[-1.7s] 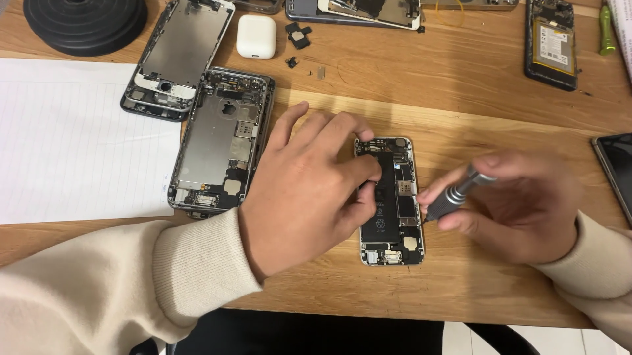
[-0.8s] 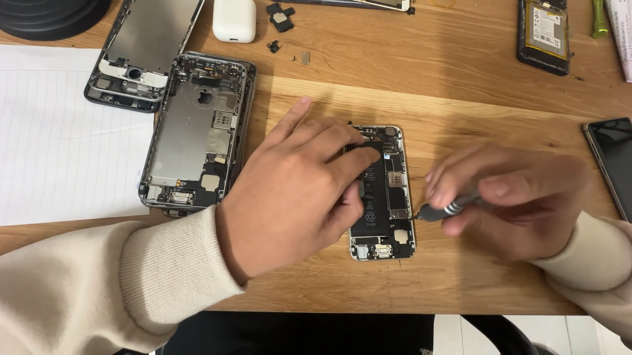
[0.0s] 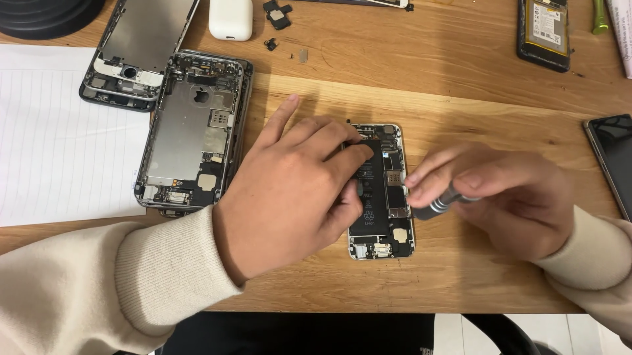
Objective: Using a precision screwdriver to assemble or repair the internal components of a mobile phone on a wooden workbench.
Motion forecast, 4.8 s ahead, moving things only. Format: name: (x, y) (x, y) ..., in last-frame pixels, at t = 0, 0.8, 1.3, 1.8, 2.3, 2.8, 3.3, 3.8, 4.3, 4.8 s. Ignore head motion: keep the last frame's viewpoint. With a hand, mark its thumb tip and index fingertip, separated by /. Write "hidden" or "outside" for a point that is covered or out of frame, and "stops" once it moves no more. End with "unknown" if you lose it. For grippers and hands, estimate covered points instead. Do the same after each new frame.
silver precision screwdriver: (439, 203) (430, 192) (449, 144) (431, 128) (419, 208) (414, 218) (433, 234) (416, 240) (422, 236) (409, 230)
left hand: (356, 188)/(370, 157) (357, 193)/(371, 157) (343, 215)/(370, 153) (384, 214)/(387, 170) (374, 189)/(365, 187) (375, 200)/(382, 161) (368, 202)/(375, 149) stops
right hand: (463, 195)/(462, 187) (429, 226)/(443, 167) (435, 178)/(481, 97) (412, 167)/(466, 74) (411, 242)/(441, 174) (415, 250)/(431, 201) (427, 248)/(447, 231) (432, 294)/(442, 245) (446, 228)/(441, 233) (419, 275)/(423, 219)

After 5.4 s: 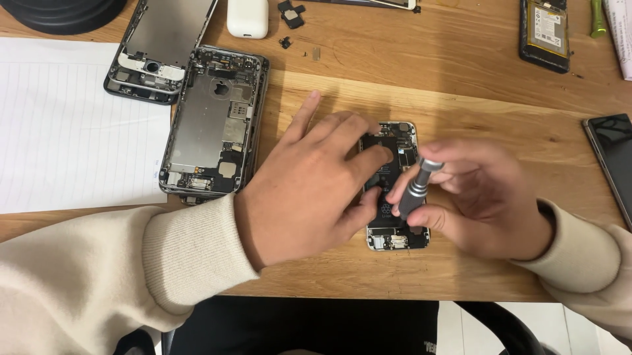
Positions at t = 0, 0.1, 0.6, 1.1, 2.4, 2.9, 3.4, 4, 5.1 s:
silver precision screwdriver: (418, 188) (417, 190) (421, 189) (420, 217) (451, 136) (443, 164) (421, 206) (435, 226) hidden
left hand: (381, 197)/(388, 164) (381, 198)/(389, 164) (380, 198)/(390, 159) (379, 199)/(389, 163) (398, 202)/(393, 186) (380, 187)/(378, 177) (386, 202)/(408, 153) (380, 204)/(392, 143) (380, 201)/(394, 130)
right hand: (413, 224)/(427, 156) (412, 225)/(429, 162) (417, 225)/(437, 158) (414, 247)/(435, 200) (438, 169)/(495, 84) (426, 196)/(475, 124) (418, 240)/(437, 184) (435, 253)/(467, 218) (455, 237)/(442, 246)

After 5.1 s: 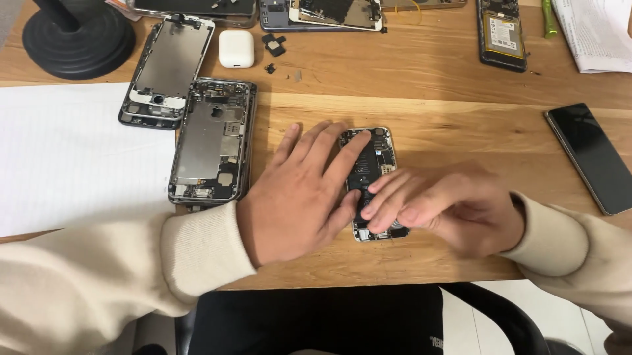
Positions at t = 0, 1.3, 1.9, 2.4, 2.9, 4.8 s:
silver precision screwdriver: hidden (407, 155) (605, 139) outside outside hidden
left hand: (360, 196)/(366, 134) (373, 212)/(371, 184) (362, 182)/(373, 159) (365, 194)/(377, 158) (365, 197)/(380, 160) (351, 185)/(373, 148)
right hand: (419, 218)/(406, 224) (398, 189)/(431, 116) (570, 169)/(623, 98) outside/(608, 196) outside unknown

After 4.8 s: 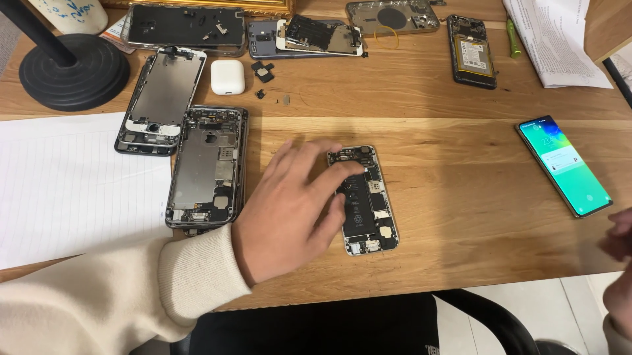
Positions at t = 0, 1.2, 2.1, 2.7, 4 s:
silver precision screwdriver: hidden (369, 217) (363, 226) (365, 230) (362, 222)
left hand: (342, 202)/(360, 167) (346, 204)/(347, 147) (346, 205)/(348, 149) (343, 207)/(347, 153) (345, 207)/(350, 154)

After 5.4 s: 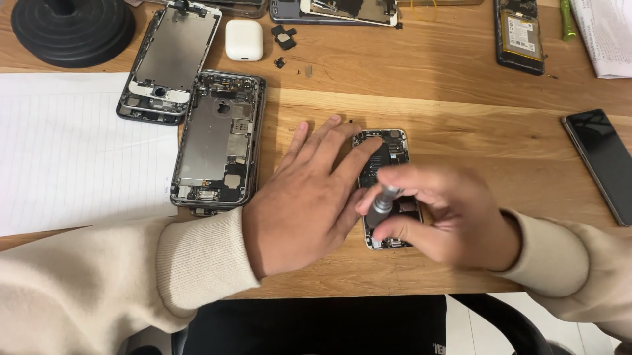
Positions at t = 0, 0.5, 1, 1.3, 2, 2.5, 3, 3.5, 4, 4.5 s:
silver precision screwdriver: (383, 202) (412, 142) (434, 127) (412, 178) (390, 216) (400, 230) (396, 229) (400, 233) (401, 223) (393, 223)
left hand: (371, 199)/(380, 139) (373, 209)/(378, 184) (383, 196)/(382, 186) (372, 192)/(380, 181) (369, 197)/(385, 149) stops
right hand: (372, 242)/(386, 179) (404, 173)/(432, 85) (417, 152)/(465, 77) (402, 212)/(436, 138) (392, 243)/(400, 201) (412, 240)/(417, 223) (405, 256)/(414, 221) (410, 291)/(421, 224) (404, 269)/(421, 212) (406, 230)/(410, 206)

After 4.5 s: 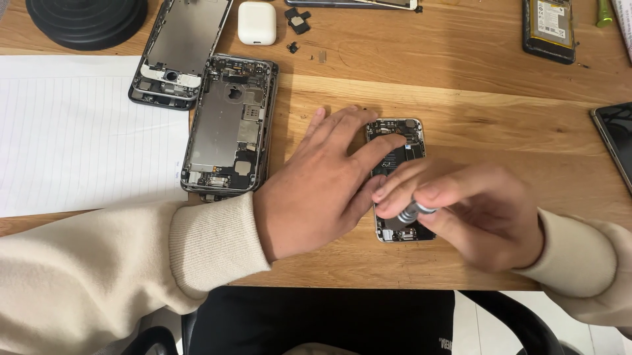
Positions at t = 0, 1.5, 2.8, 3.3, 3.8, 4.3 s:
silver precision screwdriver: (409, 212) (431, 111) (411, 206) (411, 217) (420, 227) (419, 223)
left hand: (380, 185)/(404, 139) (375, 183)/(397, 142) (379, 178)/(389, 166) (376, 183)/(399, 152) (384, 188)/(405, 145) (384, 200)/(405, 139)
right hand: (421, 220)/(428, 194) (423, 131)/(455, 58) (408, 239)/(426, 186) (412, 229)/(422, 208) (429, 237)/(434, 229) (430, 263)/(443, 210)

